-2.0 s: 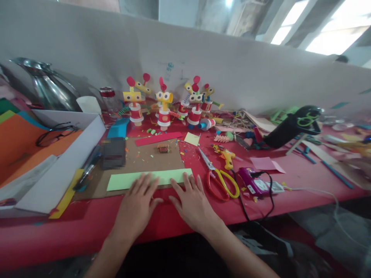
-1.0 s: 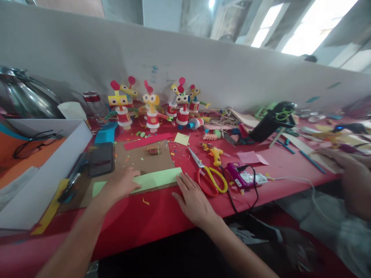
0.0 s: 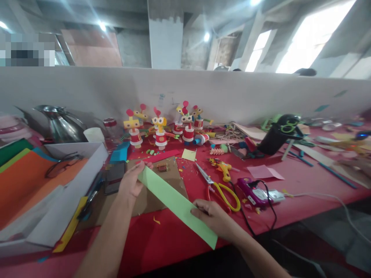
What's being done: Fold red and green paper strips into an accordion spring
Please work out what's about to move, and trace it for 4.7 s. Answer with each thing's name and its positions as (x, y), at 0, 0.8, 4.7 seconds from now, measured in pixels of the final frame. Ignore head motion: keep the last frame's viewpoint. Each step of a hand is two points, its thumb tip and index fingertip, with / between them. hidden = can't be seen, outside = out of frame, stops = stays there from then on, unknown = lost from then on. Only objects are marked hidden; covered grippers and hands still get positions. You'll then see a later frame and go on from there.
light green paper strip: (176, 203) (143, 177) (162, 171)
left hand: (143, 162)/(144, 162) (148, 171)/(145, 169) (170, 185)/(162, 166)
right hand: (190, 210)/(195, 218) (205, 206)/(204, 213) unknown

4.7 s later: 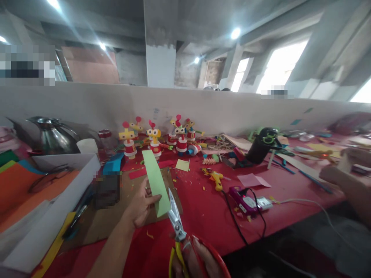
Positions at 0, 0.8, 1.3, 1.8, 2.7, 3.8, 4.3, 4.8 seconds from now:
light green paper strip: (156, 181) (156, 180) (156, 180) (157, 179) (153, 188) (157, 189) (154, 196) (154, 198)
scissors with red and yellow handles: hidden (187, 240) (186, 230) (185, 227) (185, 233) (183, 222) (177, 226) (177, 221)
left hand: (163, 194)/(156, 175) (163, 195)/(155, 173) (164, 196)/(157, 173) (159, 190)/(158, 179) (156, 187)/(154, 184) (161, 191)/(158, 184) (153, 183)/(155, 183) (154, 184)/(154, 185)

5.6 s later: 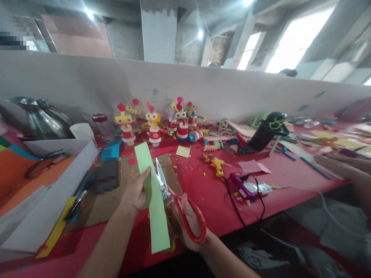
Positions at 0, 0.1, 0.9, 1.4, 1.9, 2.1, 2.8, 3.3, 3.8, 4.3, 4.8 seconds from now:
light green paper strip: (154, 193) (154, 195) (150, 192) (150, 192) (152, 185) (155, 192) (154, 200) (157, 205) (154, 210) (156, 214) (156, 217)
scissors with red and yellow handles: (170, 201) (171, 201) (184, 229) (181, 233) (173, 199) (171, 199) (170, 202) (174, 205) (173, 203) (172, 200) (171, 199)
left hand: (152, 169)/(153, 172) (150, 169)/(152, 171) (139, 167)/(147, 163) (140, 167)/(148, 164) (152, 172)/(154, 170) (151, 174)/(152, 171) (150, 170)/(150, 171) (155, 176)/(154, 175) (152, 171)/(152, 171) (157, 174)/(157, 175) (154, 170)/(155, 173)
right hand: (181, 193)/(159, 198) (183, 192)/(159, 199) (206, 218)/(178, 251) (202, 220)/(174, 248) (190, 189)/(165, 209) (184, 190)/(159, 201) (182, 193)/(160, 197) (189, 196)/(163, 204) unknown

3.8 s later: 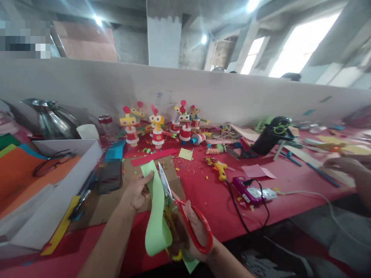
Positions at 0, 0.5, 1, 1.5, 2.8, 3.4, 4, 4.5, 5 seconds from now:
light green paper strip: (157, 212) (158, 216) (158, 219) (158, 214) (157, 189) (157, 183) (142, 210) (141, 207) (141, 206)
light green paper strip: hidden hidden hidden hidden (160, 178) (150, 168) (155, 182) stops
scissors with red and yellow handles: (176, 205) (175, 203) (174, 202) (189, 190) (201, 176) stops
left hand: (155, 173)/(155, 173) (160, 176)/(160, 177) (157, 171)/(158, 175) (155, 172)/(157, 174) (130, 170)/(122, 170) (135, 172)/(114, 169) (171, 218)/(176, 202) (160, 211)/(165, 206) (161, 209)/(165, 209)

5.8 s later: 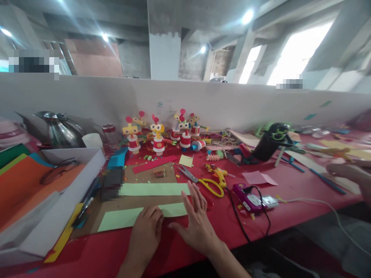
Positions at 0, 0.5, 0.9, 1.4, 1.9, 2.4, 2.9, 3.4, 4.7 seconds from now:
light green paper strip: (142, 215) (142, 215) (143, 213) (142, 212) (144, 209) stops
left hand: (160, 216)/(164, 217) (161, 218)/(165, 219) (156, 217)/(160, 217) (160, 212)/(161, 214) (139, 213)/(138, 216) (141, 214)/(143, 216) (130, 213)/(130, 216) (117, 214)/(115, 217) (136, 235)/(141, 213)
right hand: (173, 222)/(178, 194) (178, 214)/(175, 217) (182, 212)/(176, 212) (177, 206)/(177, 210) (178, 206)/(181, 208) (174, 205)/(173, 209) (171, 206)/(177, 206) (170, 207)/(177, 206) (157, 228)/(156, 209)

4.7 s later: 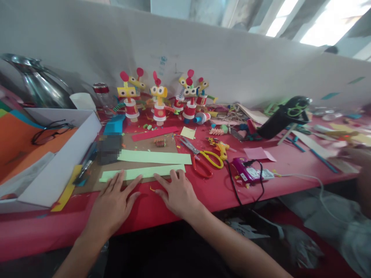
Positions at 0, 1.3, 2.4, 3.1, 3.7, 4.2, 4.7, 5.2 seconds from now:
light green paper strip: (143, 173) (143, 174) (137, 188) (134, 173) (145, 173) (142, 175) stops
left hand: (137, 194)/(141, 177) (136, 190)/(118, 175) (154, 180)/(160, 171) (132, 161)/(122, 160) (160, 183)/(164, 171) (156, 180)/(161, 177) (159, 177)/(158, 178) (157, 174)/(154, 178)
right hand: (157, 190)/(156, 174) (171, 188)/(179, 172) (183, 175)/(179, 175) (161, 189)/(156, 167) (175, 172)/(170, 168) (179, 179)/(176, 179) (179, 171)/(178, 174) (179, 171)/(180, 173)

